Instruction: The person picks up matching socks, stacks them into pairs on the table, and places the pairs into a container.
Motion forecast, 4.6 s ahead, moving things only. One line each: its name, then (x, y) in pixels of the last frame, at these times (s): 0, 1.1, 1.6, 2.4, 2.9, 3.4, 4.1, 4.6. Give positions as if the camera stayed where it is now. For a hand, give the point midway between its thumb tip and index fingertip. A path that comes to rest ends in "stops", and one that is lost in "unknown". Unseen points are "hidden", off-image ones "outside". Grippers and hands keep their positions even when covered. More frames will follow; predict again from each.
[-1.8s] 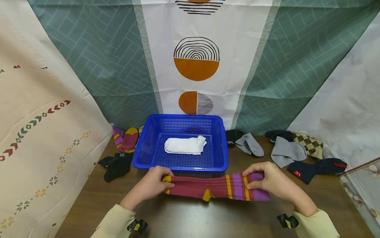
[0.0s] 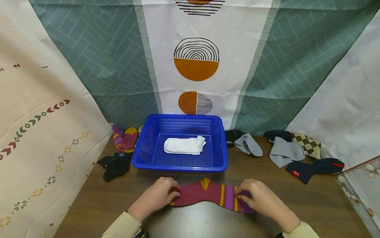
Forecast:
maroon sock with purple and yellow stripes: (125, 139) (125, 139) (125, 139) (129, 135) (132, 134) hidden hidden (121, 123)
brown and cream argyle sock: hidden hidden hidden hidden hidden (137, 129) (133, 130) (134, 144)
left hand: (178, 194) (180, 189) (137, 136) (134, 141) (132, 148) (122, 126) (119, 124) (114, 119)
right hand: (236, 197) (239, 188) (243, 169) (239, 174) (238, 176) stops

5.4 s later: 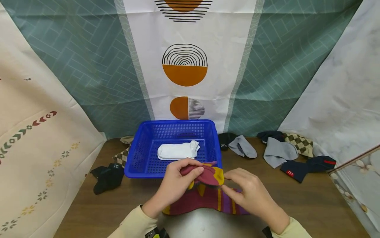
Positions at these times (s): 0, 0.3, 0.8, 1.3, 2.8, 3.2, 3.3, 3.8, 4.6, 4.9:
maroon sock with purple and yellow stripes: (205, 175) (209, 177) (210, 173) (212, 186) (206, 167) (207, 169) (207, 168) (205, 170) (206, 182) (206, 192)
left hand: (200, 168) (215, 176) (208, 168) (215, 177) (195, 162) (197, 168) (199, 170) (195, 174) (187, 183) (188, 191)
right hand: (220, 183) (218, 179) (221, 186) (212, 171) (219, 171) (219, 169) (220, 168) (224, 176) (225, 185) (222, 194)

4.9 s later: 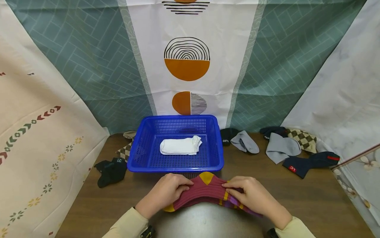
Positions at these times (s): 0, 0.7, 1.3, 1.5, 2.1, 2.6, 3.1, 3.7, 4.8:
left hand: (189, 186) (186, 189) (176, 191) (173, 189) (170, 192) (173, 192) (173, 198) stops
right hand: (223, 189) (222, 192) (235, 194) (236, 192) (235, 190) (236, 189) (236, 199) (236, 202) (238, 194)

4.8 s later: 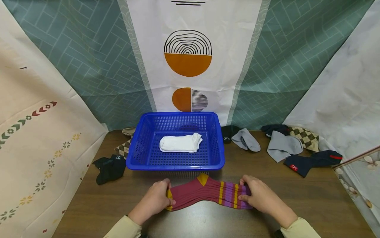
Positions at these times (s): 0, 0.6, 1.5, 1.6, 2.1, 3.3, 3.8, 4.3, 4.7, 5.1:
maroon sock with purple and yellow stripes: (207, 190) (207, 190) (219, 197) (219, 194) (206, 172) (175, 143) stops
left hand: (171, 198) (174, 196) (180, 200) (179, 197) (161, 173) (146, 148) (147, 148) (149, 147) (149, 152) (152, 150)
right hand: (238, 193) (238, 199) (259, 209) (260, 207) (246, 185) (200, 144) (200, 147) (201, 145) (201, 149) (199, 146)

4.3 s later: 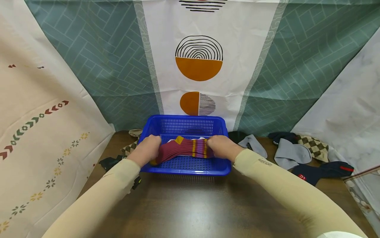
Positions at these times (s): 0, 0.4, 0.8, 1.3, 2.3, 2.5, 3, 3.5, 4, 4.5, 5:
light gray sock: (254, 145) (254, 145) (254, 145) (254, 145) (254, 145) (249, 144) (251, 149) (249, 167) (232, 197) (217, 187) (219, 185)
left hand: (156, 149) (156, 154) (158, 152) (175, 152) (196, 191) (197, 192) (197, 195) (198, 196) (216, 192) (213, 186) (220, 184)
right hand: (208, 149) (207, 153) (206, 150) (215, 151) (243, 157) (245, 149) (248, 158) (251, 175) (227, 191) (219, 185) (219, 182)

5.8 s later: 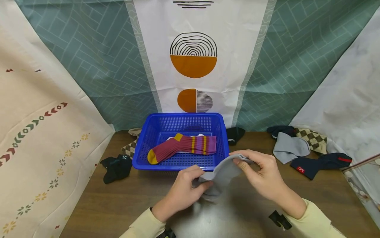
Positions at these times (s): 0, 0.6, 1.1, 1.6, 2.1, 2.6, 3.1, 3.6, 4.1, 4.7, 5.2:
light gray sock: (221, 175) (212, 166) (214, 167) (215, 183) (215, 190) (211, 191) stops
left hand: (209, 183) (195, 168) (191, 171) (196, 187) (192, 192) (186, 192) (188, 191) (184, 195) stops
right hand: (232, 159) (240, 158) (242, 166) (239, 182) (238, 193) (236, 193) (229, 190) (229, 197) (232, 187) (271, 144) (268, 150)

